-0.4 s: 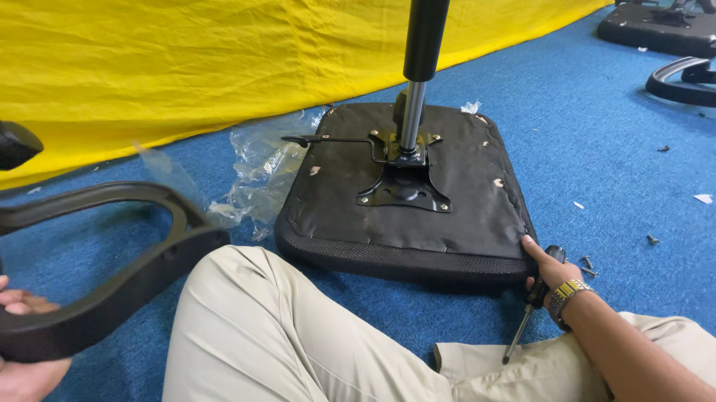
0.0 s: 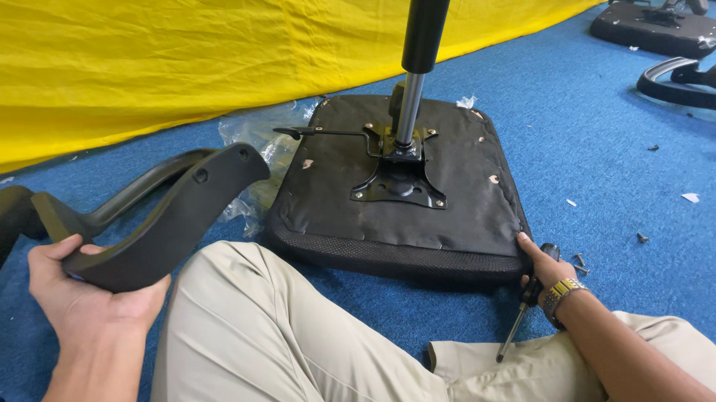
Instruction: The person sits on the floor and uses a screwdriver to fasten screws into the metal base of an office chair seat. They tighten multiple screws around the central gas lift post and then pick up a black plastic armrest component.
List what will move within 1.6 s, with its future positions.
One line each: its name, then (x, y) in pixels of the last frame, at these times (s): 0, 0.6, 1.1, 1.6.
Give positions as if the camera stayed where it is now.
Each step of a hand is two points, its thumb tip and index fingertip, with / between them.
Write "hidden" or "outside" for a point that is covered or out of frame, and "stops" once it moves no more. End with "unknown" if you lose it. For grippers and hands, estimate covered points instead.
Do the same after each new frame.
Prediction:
black plastic armrest: (157, 237) (209, 260) (203, 287) (387, 313)
black-handled screwdriver: (528, 299) (525, 274) (453, 239) (454, 256)
left hand: (72, 241)/(86, 254) (93, 255)/(112, 270) (46, 298)/(90, 297) (141, 384)/(190, 346)
right hand: (521, 235)/(527, 255) (542, 221)/(538, 229) (489, 215)/(501, 234) (497, 207)/(445, 233)

